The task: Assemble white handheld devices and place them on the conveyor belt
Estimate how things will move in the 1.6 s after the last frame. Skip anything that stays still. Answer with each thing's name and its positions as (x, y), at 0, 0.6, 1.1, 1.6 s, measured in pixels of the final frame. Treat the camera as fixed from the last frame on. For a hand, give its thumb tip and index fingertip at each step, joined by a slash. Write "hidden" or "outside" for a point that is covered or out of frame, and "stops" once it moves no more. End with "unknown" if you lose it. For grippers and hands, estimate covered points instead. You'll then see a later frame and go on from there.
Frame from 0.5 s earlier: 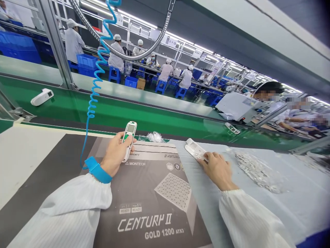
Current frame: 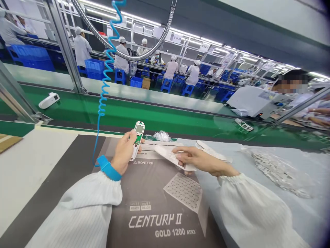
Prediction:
white handheld device body: (137, 139) (157, 151) (162, 146) (159, 145)
white plastic front cover: (173, 156) (155, 150) (162, 148) (159, 144)
left hand: (137, 129)/(141, 136) (154, 154)/(156, 147) (161, 154)/(158, 145) (158, 150)/(154, 141)
right hand: (176, 154)/(173, 155) (160, 160)/(161, 146) (178, 137)/(164, 139) (171, 136)/(160, 138)

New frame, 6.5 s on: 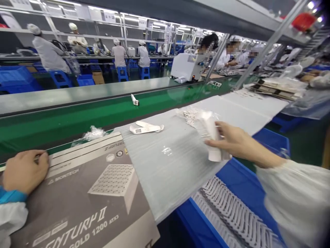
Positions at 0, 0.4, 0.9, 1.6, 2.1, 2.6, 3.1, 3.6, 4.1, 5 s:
white handheld device body: (135, 100) (135, 100) (135, 100) (124, 105) (97, 143) (83, 143) (78, 145) (75, 147) (75, 145) (91, 156)
white plastic front cover: (142, 129) (142, 129) (142, 129) (142, 129) (142, 129) (142, 129) (142, 129) (142, 129) (140, 115) (68, 156)
stack of white plastic covers: (212, 136) (161, 148) (165, 145) (145, 148) (111, 153) stops
left hand: (50, 152)/(52, 156) (47, 155)/(49, 157) (48, 154)/(55, 156) (49, 155)/(55, 156) (50, 158)/(64, 154) (37, 159)/(47, 157) (30, 160)/(44, 159) (34, 157)/(47, 157) (31, 155)/(43, 153) (55, 159)/(59, 153)
right hand: (207, 140)/(214, 124) (161, 159)/(156, 140) (156, 144)/(150, 127) (109, 106)/(111, 104) (53, 142)/(57, 139) (60, 150)/(61, 152) (67, 143)/(70, 147) (119, 125)/(120, 126) (125, 106)/(127, 107) (56, 150)/(65, 140)

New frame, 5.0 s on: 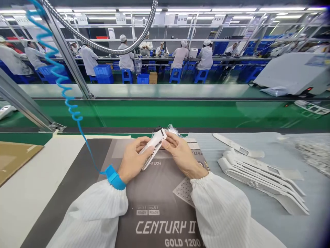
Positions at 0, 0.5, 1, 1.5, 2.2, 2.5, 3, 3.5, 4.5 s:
white handheld device body: (155, 149) (155, 140) (156, 141) (165, 143) (146, 147) (150, 145) (153, 143) (127, 114) (91, 116)
white plastic front cover: (154, 145) (154, 139) (157, 140) (164, 145) (149, 146) (152, 144) (151, 143) (127, 113) (91, 116)
left hand: (156, 148)/(153, 142) (155, 146)/(151, 141) (155, 145)/(156, 141) (166, 157)/(163, 145) (161, 149)/(158, 138) (159, 149)/(157, 137) (145, 137)/(143, 147) (118, 118)/(117, 116) (148, 148)/(150, 145)
right hand: (161, 141)/(160, 132) (160, 140)/(160, 131) (163, 137)/(163, 130) (177, 131)/(164, 136) (161, 138)/(152, 140) (167, 134)/(157, 138) (165, 136)/(159, 137) (162, 139)/(159, 137) (156, 148)/(159, 138)

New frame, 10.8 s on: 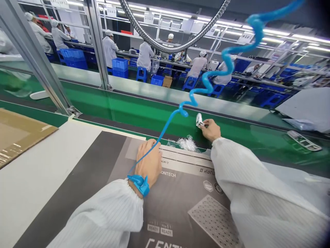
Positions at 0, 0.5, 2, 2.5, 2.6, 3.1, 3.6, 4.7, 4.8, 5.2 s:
white handheld device body: (200, 122) (182, 152) (165, 142) (187, 158) (189, 157) (219, 174) (202, 166) (144, 113) (143, 111) (142, 109)
white plastic front cover: (265, 179) (265, 179) (255, 158) (176, 151) (178, 152) (203, 171) (187, 159) (143, 112) (142, 110) (142, 109)
left hand: (160, 152)/(162, 148) (172, 154)/(174, 155) (166, 140)/(164, 141) (172, 155)/(174, 149) (174, 157)/(175, 150) (195, 176)/(186, 166) (187, 161)/(186, 153) (137, 118)/(136, 114) (136, 115)/(135, 111) (149, 135)/(146, 132)
right hand: (202, 126)/(203, 122) (193, 141)/(187, 135) (266, 155)/(275, 158) (183, 156)/(180, 150) (185, 157)/(181, 151) (208, 146)/(201, 157) (185, 156)/(183, 155) (186, 149)/(181, 147) (186, 150)/(181, 148) (178, 158)/(180, 148)

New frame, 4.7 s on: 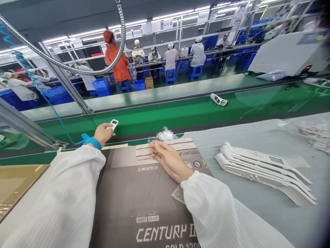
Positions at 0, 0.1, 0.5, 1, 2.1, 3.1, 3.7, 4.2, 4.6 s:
white handheld device body: (112, 126) (112, 124) (102, 125) stops
white plastic front cover: (112, 125) (112, 123) (102, 125) stops
white handheld device body: (219, 100) (219, 100) (219, 100) (219, 100) (219, 100) (219, 100) (160, 110) (125, 152) (107, 151)
left hand: (114, 131)/(113, 128) (113, 129)/(111, 126) (127, 141)/(125, 140) (141, 153)/(142, 151) (141, 153)/(142, 150) (141, 153)/(143, 151) (139, 152)/(143, 150) (147, 152)/(149, 155) (135, 147)/(138, 152)
right hand: (154, 143)/(153, 142) (154, 143)/(153, 143) (150, 152)/(153, 143) (150, 156)/(152, 143) (149, 156)/(152, 144) (169, 123)/(169, 118) (169, 109)/(170, 107) (152, 137)/(150, 132) (156, 142)/(158, 145)

